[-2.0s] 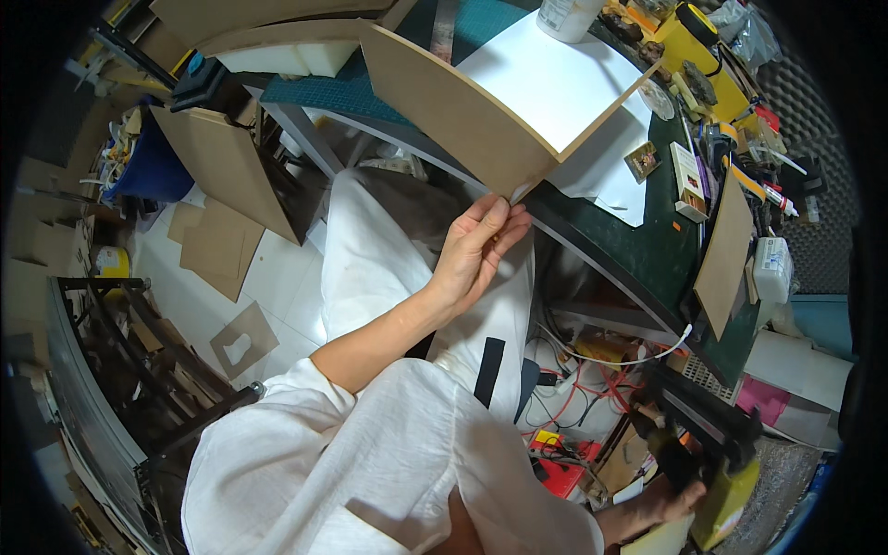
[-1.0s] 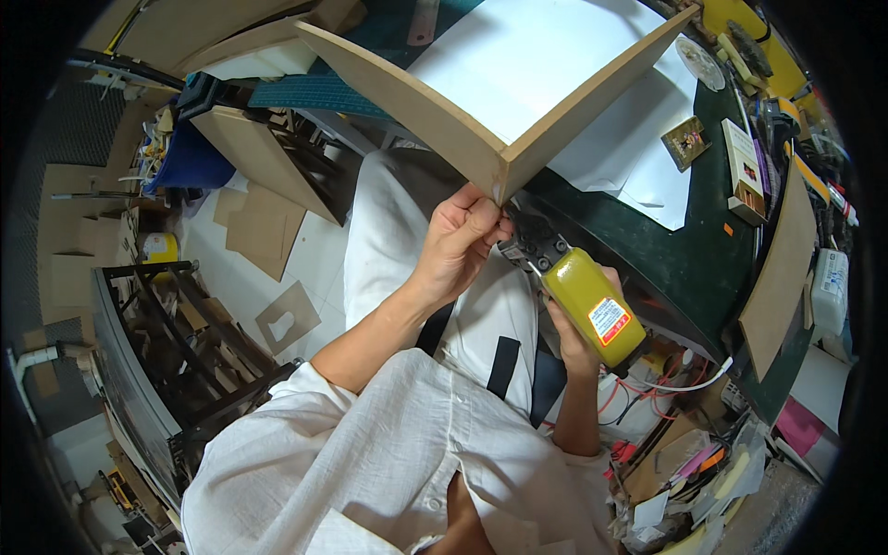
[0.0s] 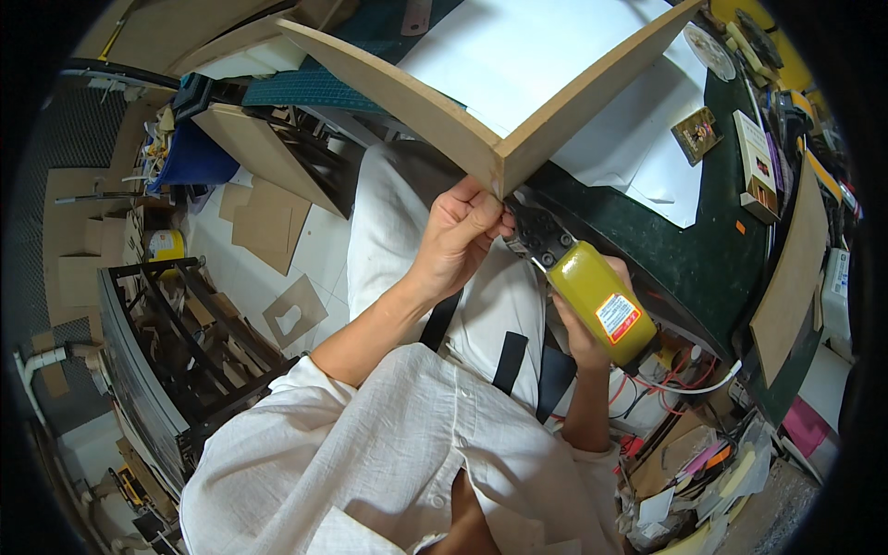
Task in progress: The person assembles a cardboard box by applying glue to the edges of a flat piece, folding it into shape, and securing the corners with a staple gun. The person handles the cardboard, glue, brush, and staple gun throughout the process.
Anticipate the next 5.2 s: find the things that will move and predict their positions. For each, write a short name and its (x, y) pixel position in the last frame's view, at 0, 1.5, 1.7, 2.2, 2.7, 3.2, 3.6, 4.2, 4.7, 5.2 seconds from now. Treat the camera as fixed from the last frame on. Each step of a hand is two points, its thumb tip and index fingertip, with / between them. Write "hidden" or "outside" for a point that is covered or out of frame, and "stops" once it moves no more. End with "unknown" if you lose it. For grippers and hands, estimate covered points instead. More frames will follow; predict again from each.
yellow and black staple gun: (591, 293) (619, 293) (620, 294) (619, 295) (615, 292) (609, 292) stops
L-shaped joined brown boards: (488, 153) (546, 137) (545, 138) stops
left hand: (489, 199)/(507, 177) (478, 157)/(488, 134) (479, 156)/(484, 134) (475, 156)/(486, 136) (473, 150)/(484, 134) (473, 158)/(485, 131) (470, 158)/(484, 131) stops
right hand: (554, 292)/(574, 263) (561, 302)/(594, 261) (561, 300)/(595, 262) (558, 302)/(591, 263) (561, 297)/(591, 259) (556, 300)/(585, 261) stops

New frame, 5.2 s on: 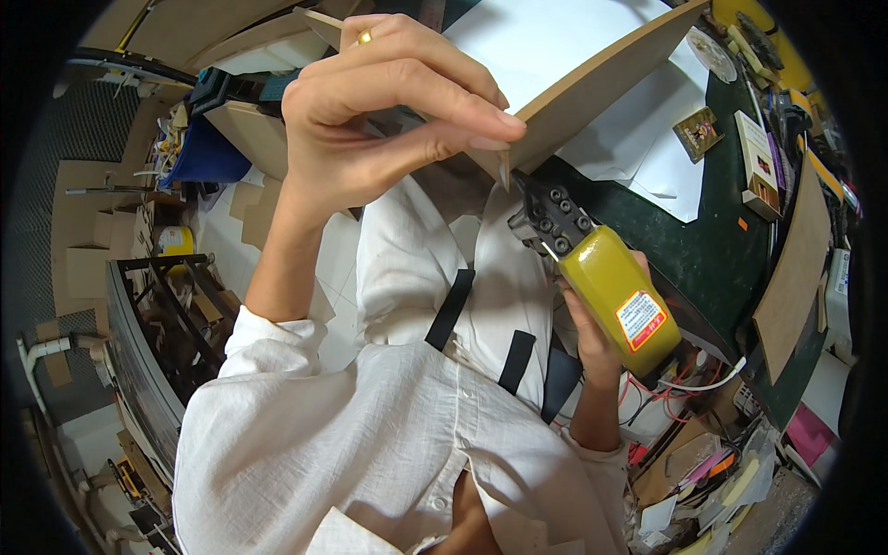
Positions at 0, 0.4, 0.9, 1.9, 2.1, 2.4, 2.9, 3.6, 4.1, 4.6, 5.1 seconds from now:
yellow and black staple gun: (608, 289) (607, 282) (607, 281) (606, 279) (667, 370) outside (805, 412) (792, 372) (793, 404) stops
L-shaped joined brown boards: (546, 131) (546, 132) (546, 135) (552, 133) (517, 141) (512, 146) (525, 146) (478, 99) (458, 100) (415, 79) (418, 73)
flat brown rectangular board: (792, 266) (792, 266) (792, 266) (792, 266) (792, 266) (792, 266) (792, 266) (792, 266) (832, 286) hidden (677, 125)

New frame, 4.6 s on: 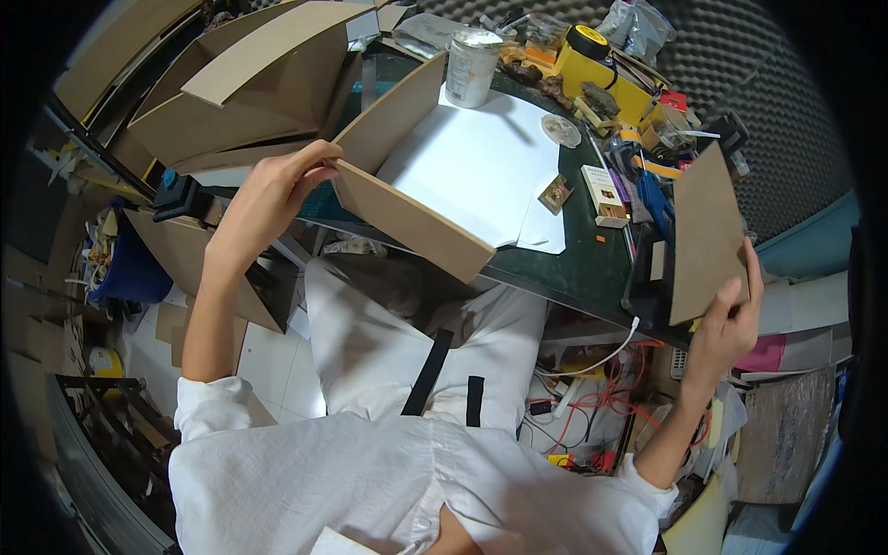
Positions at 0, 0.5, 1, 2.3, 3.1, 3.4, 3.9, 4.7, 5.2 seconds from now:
L-shaped joined brown boards: (382, 201) (381, 196) (391, 203) (353, 172) (349, 171) (349, 168) (351, 167) (350, 168) (360, 169)
flat brown rectangular board: (708, 233) (542, 209) (534, 194) (525, 184) (525, 179) (529, 178) (529, 183) (532, 179) (539, 179)
left hand: (328, 171)/(338, 155) (339, 172)/(340, 150) (367, 187)/(359, 144) (471, 241)/(481, 234) (460, 232)/(480, 231) (467, 236)/(482, 232) (472, 242)/(483, 235) (468, 241)/(482, 231) (478, 243)/(484, 237)
right hand: (734, 274)/(743, 244) (528, 266)/(546, 251) (490, 275)/(517, 231) (464, 278)/(478, 264) (460, 269)/(468, 266) (460, 270)/(464, 266) (461, 275)/(464, 271) (468, 255)/(488, 252) (465, 269)/(477, 265)

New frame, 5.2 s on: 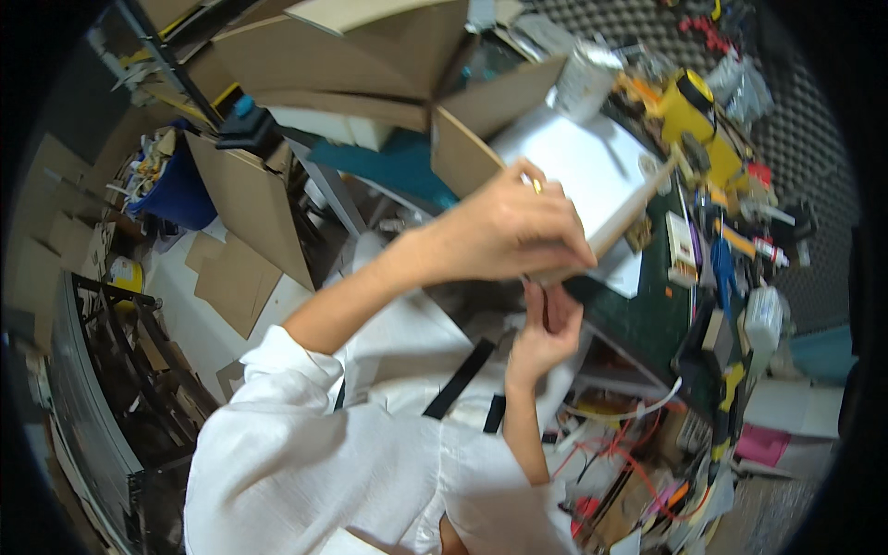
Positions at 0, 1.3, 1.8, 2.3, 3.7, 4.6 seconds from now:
L-shaped joined brown boards: (462, 153) (526, 178) (451, 154) (464, 156) stops
flat brown rectangular board: (627, 215) (654, 180) (631, 210) (609, 215) (602, 220) (616, 226)
left hand: (569, 265)/(578, 261) (619, 289)/(626, 288) (566, 259)/(579, 257) (549, 252)/(566, 248) (541, 254)/(561, 251) (541, 253)/(561, 247)
right hand: (534, 285)/(547, 285) (594, 324)/(593, 305) (536, 290)/(545, 290) (524, 285)/(530, 284) (519, 286)/(526, 288) (718, 410)/(734, 395)

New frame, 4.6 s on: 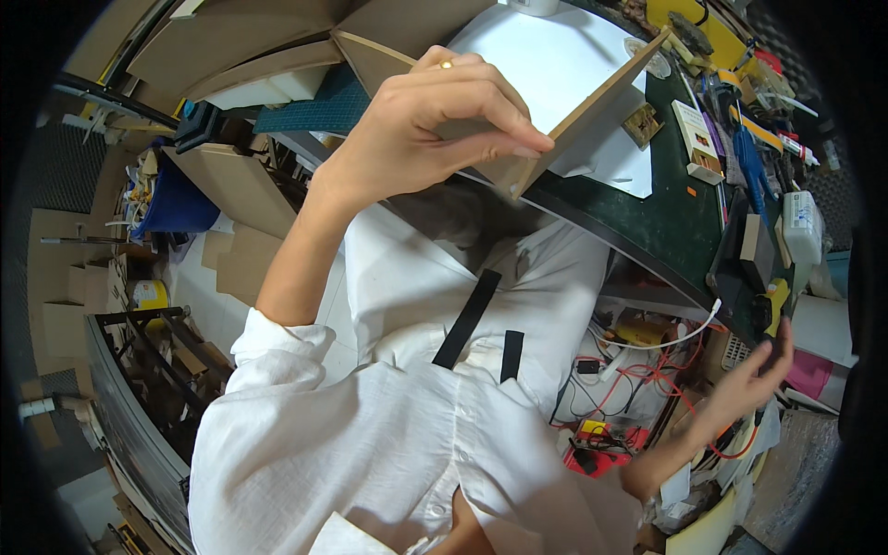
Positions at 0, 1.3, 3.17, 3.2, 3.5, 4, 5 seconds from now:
yellow and black staple gun: (774, 314) (633, 282) (621, 273) (621, 273) (622, 272) (636, 288) (598, 278)
L-shaped joined brown boards: (372, 62) (378, 57) (382, 55) (381, 56) (381, 55) (422, 93) (428, 104)
left hand: (508, 156)/(528, 142) (507, 155)/(524, 138) (507, 159)/(522, 137) (507, 159)/(522, 137) (510, 157)/(522, 137) (432, 166)/(439, 141) (505, 200)/(516, 190)
right hand: (764, 342)/(780, 323) (576, 290)/(607, 264) (562, 277)/(591, 249) (562, 277)/(591, 248) (565, 275)/(593, 245) (596, 296)/(620, 265) (558, 282)/(576, 268)

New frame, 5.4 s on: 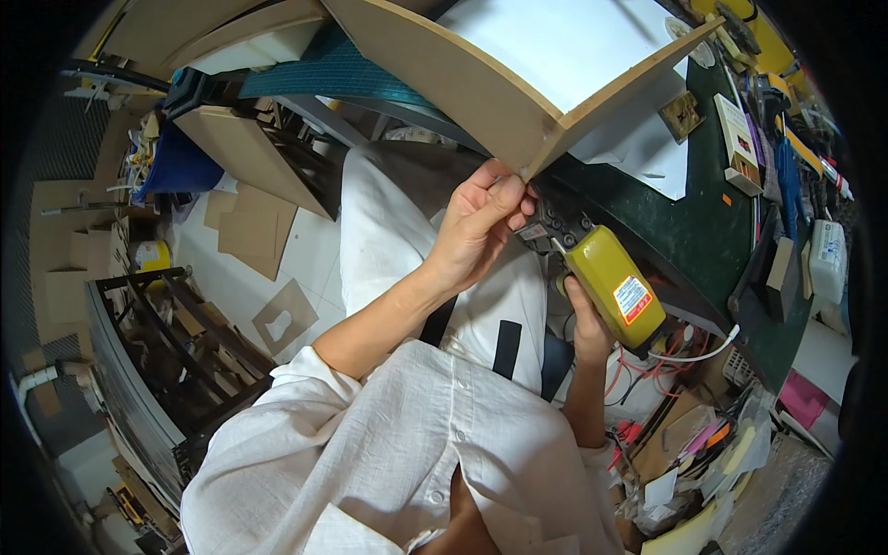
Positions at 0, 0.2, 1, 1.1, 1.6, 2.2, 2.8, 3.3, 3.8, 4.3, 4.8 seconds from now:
yellow and black staple gun: (606, 277) (604, 278) (601, 274) (602, 274) (623, 279) (629, 279) (630, 281) (629, 278) (613, 274) stops
right hand: (559, 278)/(581, 261) (556, 278)/(579, 258) (550, 275)/(579, 251) (551, 276)/(580, 252) (559, 278)/(596, 251) (557, 283)/(597, 255) (557, 283)/(598, 254) (559, 280)/(599, 249) (558, 275)/(590, 250) stops

